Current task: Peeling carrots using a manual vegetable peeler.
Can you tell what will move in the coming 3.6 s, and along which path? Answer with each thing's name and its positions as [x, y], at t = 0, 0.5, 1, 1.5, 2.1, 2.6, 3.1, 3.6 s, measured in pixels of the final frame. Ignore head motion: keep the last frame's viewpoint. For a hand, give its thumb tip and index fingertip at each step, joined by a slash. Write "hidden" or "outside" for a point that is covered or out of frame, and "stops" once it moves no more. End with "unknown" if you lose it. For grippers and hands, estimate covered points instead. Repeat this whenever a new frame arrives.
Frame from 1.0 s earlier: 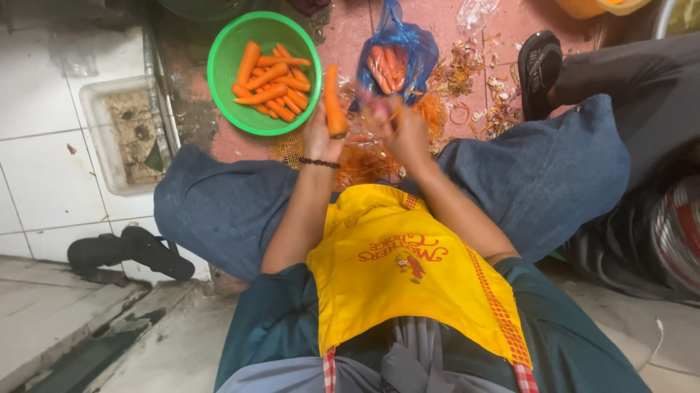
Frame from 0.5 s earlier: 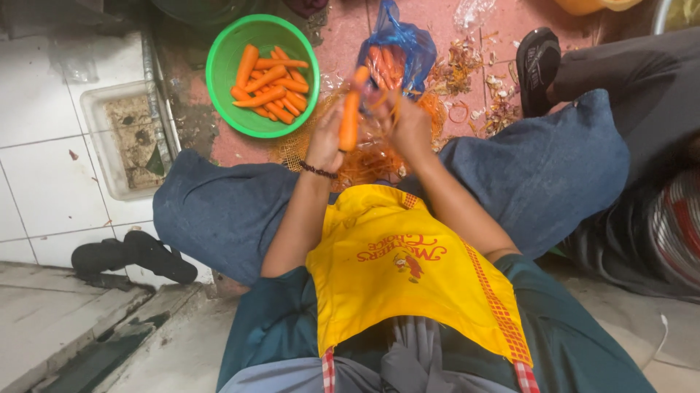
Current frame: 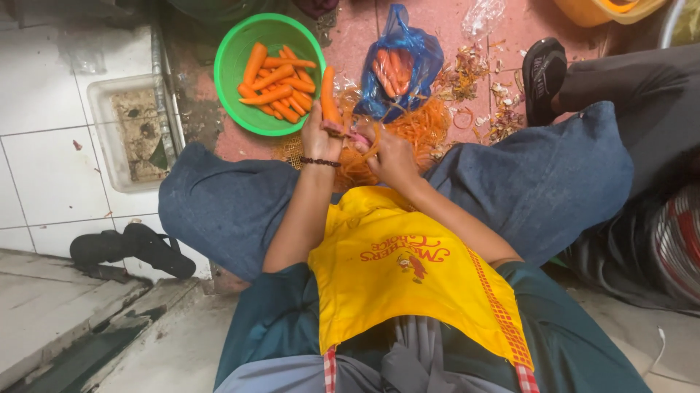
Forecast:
long orange carrot: [329, 100] [362, 110] [337, 99] [337, 100] [365, 104] [331, 96] [335, 99] [367, 110]
pink vegetable peeler: [350, 136] [407, 79] [355, 125] [367, 118] [411, 73] [353, 130] [369, 113] [401, 81]
left hand: [314, 101]/[330, 99] [350, 110]/[362, 97] [325, 104]/[333, 95] [326, 104]/[341, 97] [351, 112]/[364, 103] [318, 103]/[332, 97] [322, 98]/[341, 94] [350, 114]/[361, 107]
right hand: [358, 143]/[361, 133] [407, 94]/[413, 88] [365, 132]/[366, 122] [374, 124]/[376, 115] [413, 90]/[414, 83] [368, 137]/[362, 123] [380, 120]/[381, 115] [401, 96]/[403, 90]

